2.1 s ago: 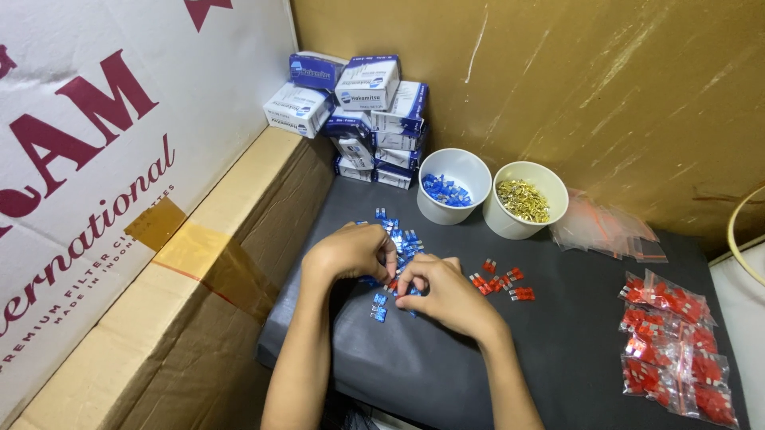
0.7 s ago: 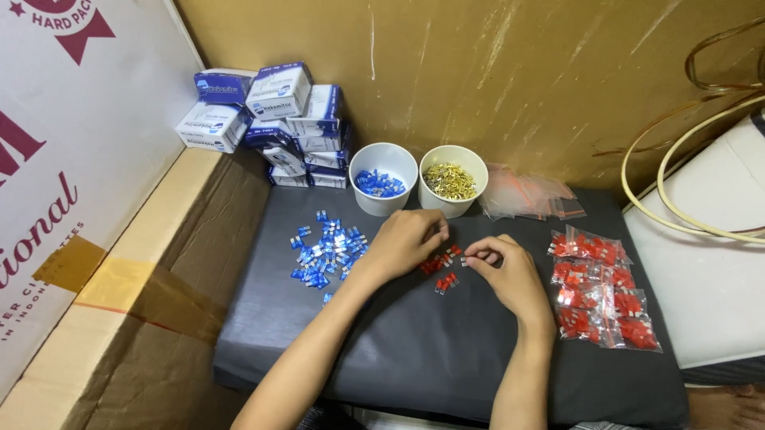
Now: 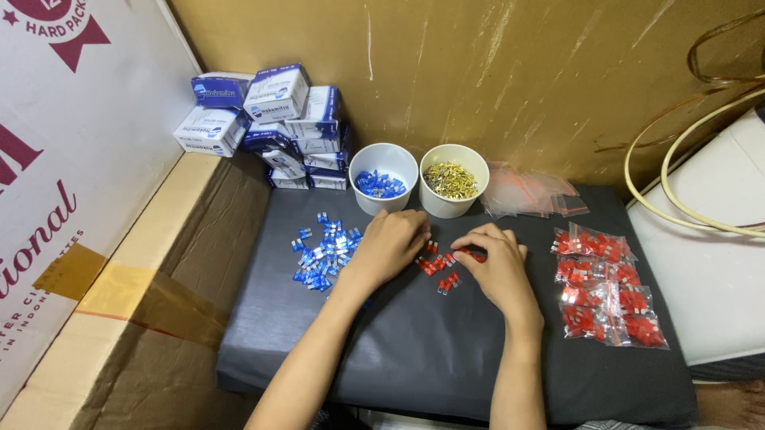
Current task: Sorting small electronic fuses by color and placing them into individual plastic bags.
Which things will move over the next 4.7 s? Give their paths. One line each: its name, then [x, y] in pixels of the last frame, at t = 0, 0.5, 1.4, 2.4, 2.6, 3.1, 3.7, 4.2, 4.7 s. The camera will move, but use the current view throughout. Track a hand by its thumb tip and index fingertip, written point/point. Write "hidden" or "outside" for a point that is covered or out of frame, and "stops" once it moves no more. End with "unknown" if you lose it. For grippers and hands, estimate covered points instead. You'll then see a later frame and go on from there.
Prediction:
small clear zip bag: hidden hidden hidden hidden hidden hidden hidden [518, 192] [468, 226]
left hand: [425, 236]/[424, 235] [425, 239]/[423, 239] [421, 238]/[418, 238] [326, 244]/[325, 222] [325, 244]/[320, 214] [349, 220]/[348, 233] [526, 217]/[513, 201] [522, 218]/[522, 188] [469, 233]/[469, 219]
right hand: [456, 256]/[452, 251] [455, 256]/[451, 250] [436, 290]/[430, 274] [392, 289]/[396, 250] [365, 318]/[368, 255] [409, 226]/[407, 221] [560, 204]/[550, 194] [562, 203]/[556, 199] [487, 220]/[475, 220]

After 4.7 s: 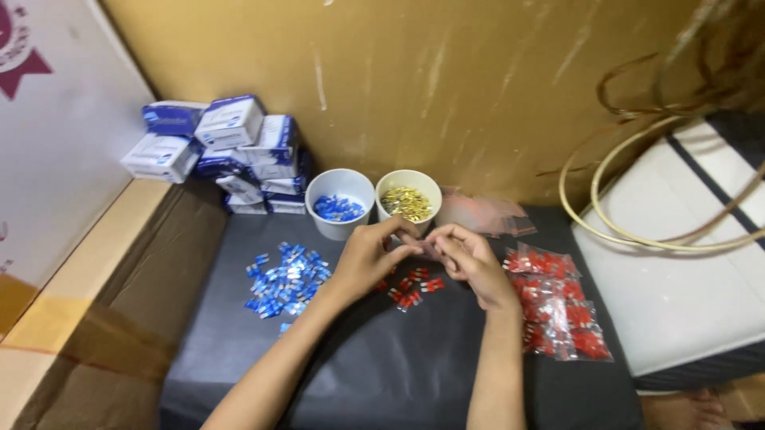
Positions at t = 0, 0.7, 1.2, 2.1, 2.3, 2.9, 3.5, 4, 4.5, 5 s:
small clear zip bag: [421, 245] [400, 261] [398, 264] [396, 269] [398, 269] [397, 265] [401, 259] [404, 247] [407, 248] [418, 241]
left hand: [421, 252]/[420, 238] [399, 262]/[403, 253] [399, 262]/[402, 254] [395, 275]/[402, 246] [401, 267]/[386, 257] [395, 269]/[384, 275] [401, 267]/[381, 281] [402, 244]/[401, 238] [427, 270]/[421, 232] [429, 257]/[425, 225]
right hand: [439, 239]/[429, 239] [413, 265]/[409, 263] [409, 266]/[403, 267] [404, 276]/[406, 277] [405, 277]/[408, 277] [403, 271]/[403, 271] [403, 266]/[397, 257] [411, 248]/[405, 243] [425, 241]/[428, 247] [443, 236]/[427, 254]

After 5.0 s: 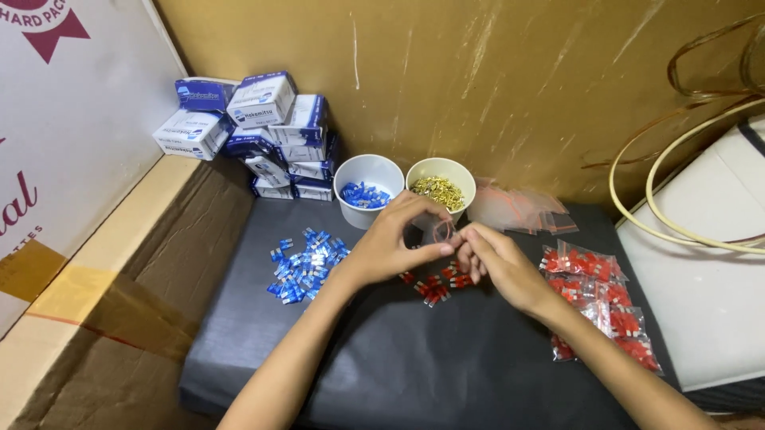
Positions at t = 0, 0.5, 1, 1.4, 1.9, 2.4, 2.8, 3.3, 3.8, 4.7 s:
small clear zip bag: [442, 235] [446, 258] [439, 258] [432, 257] stops
red blade fuse: hidden hidden hidden hidden [466, 250] [470, 224] [459, 230] hidden hidden hidden
red blade fuse: [460, 281] [460, 281] [460, 281] [460, 281] [460, 281] [460, 281] [460, 281] [460, 281] [463, 279] [474, 223]
left hand: [455, 252]/[451, 218] [452, 247]/[469, 241] [457, 254]/[467, 259] [444, 229]/[471, 241] [441, 231]/[470, 241] [443, 233]/[470, 244] [445, 234]/[463, 248] [433, 222]/[463, 232] [437, 226]/[466, 238] [439, 229]/[466, 240]
right hand: [469, 231]/[451, 250] [468, 262]/[465, 235] [462, 261]/[457, 254] [472, 263]/[467, 253] [466, 259]/[468, 250] [477, 226]/[480, 211] [464, 234]/[465, 228] [466, 234]/[462, 226] [474, 288]/[468, 267] [476, 226]/[480, 196]

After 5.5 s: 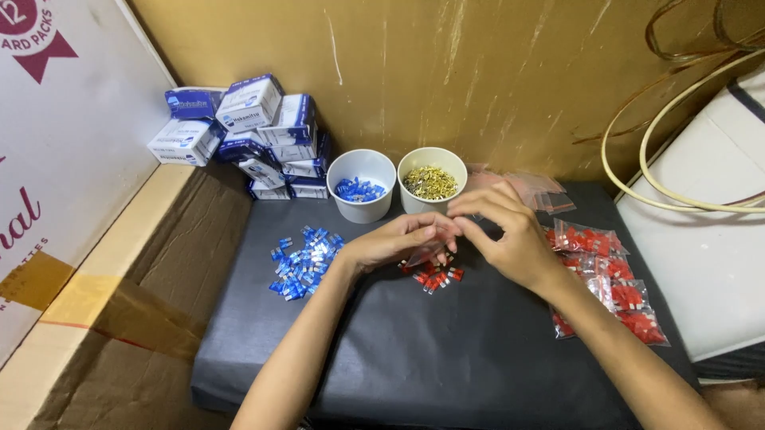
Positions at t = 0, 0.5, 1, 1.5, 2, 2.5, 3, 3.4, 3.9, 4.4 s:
small clear zip bag: [424, 248] [421, 243] [420, 245] [421, 245] [419, 241] [412, 232] [418, 240] [424, 242] [424, 241] [419, 238]
left hand: [434, 226]/[459, 232] [424, 213]/[455, 220] [429, 217]/[460, 224] [431, 227]/[458, 227] [424, 216]/[453, 222] [411, 198]/[446, 209] [424, 209]/[456, 222] [431, 218]/[461, 225] [430, 218]/[457, 221] [424, 212]/[458, 216]
right hand: [455, 217]/[448, 217] [453, 258]/[446, 250] [451, 268]/[442, 251] [458, 209]/[453, 196] [455, 206]/[442, 189] [430, 252]/[429, 248] [449, 238]/[442, 231] [468, 196]/[454, 195] [459, 205]/[445, 202] [462, 204]/[456, 180]

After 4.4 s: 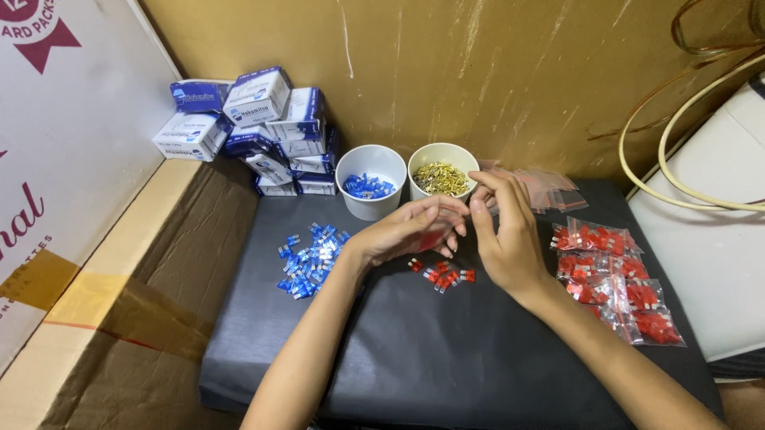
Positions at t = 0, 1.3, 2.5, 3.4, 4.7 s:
red blade fuse: [467, 276] [478, 209] hidden hidden hidden
left hand: [437, 207]/[471, 211] [435, 202]/[468, 215] [424, 188]/[464, 204] [427, 190]/[468, 206] [420, 188]/[464, 204]
right hand: [477, 199]/[471, 174] [471, 223]/[475, 206] [443, 261]/[437, 254] [443, 271]/[432, 254] [441, 245]/[436, 234]

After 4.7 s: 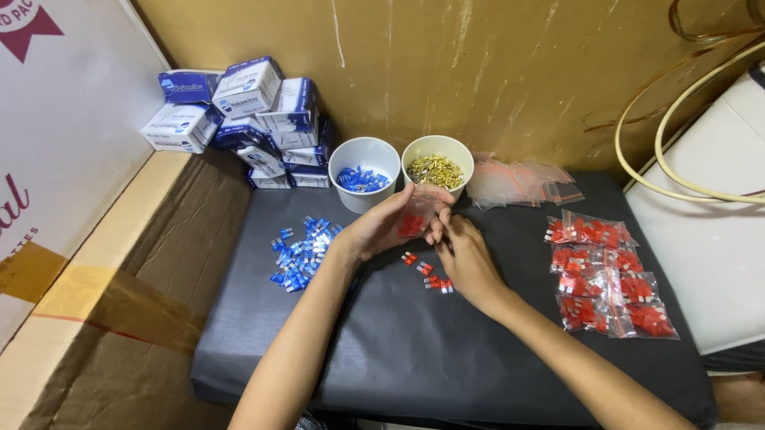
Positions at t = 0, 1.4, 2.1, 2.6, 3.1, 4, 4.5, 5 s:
small clear zip bag: [414, 219] [422, 242] [425, 239] [428, 238] [427, 241] [401, 205] [411, 208] [410, 209]
red blade fuse: [409, 258] [409, 258] [409, 258] [409, 258] [409, 258] [409, 258] [413, 256] [445, 235]
left hand: [413, 181]/[458, 198] [447, 219]/[469, 223] [445, 216]/[462, 231] [447, 215]/[462, 232] [451, 224]/[457, 234] [377, 163]/[430, 171] [391, 172]/[444, 185] [397, 171]/[446, 188]
right hand: [436, 239]/[430, 228] [463, 223]/[456, 217] [464, 223]/[462, 224] [461, 227]/[456, 226] [461, 228]/[449, 224] [429, 251]/[420, 250] [409, 265]/[411, 252] [453, 225]/[446, 228]

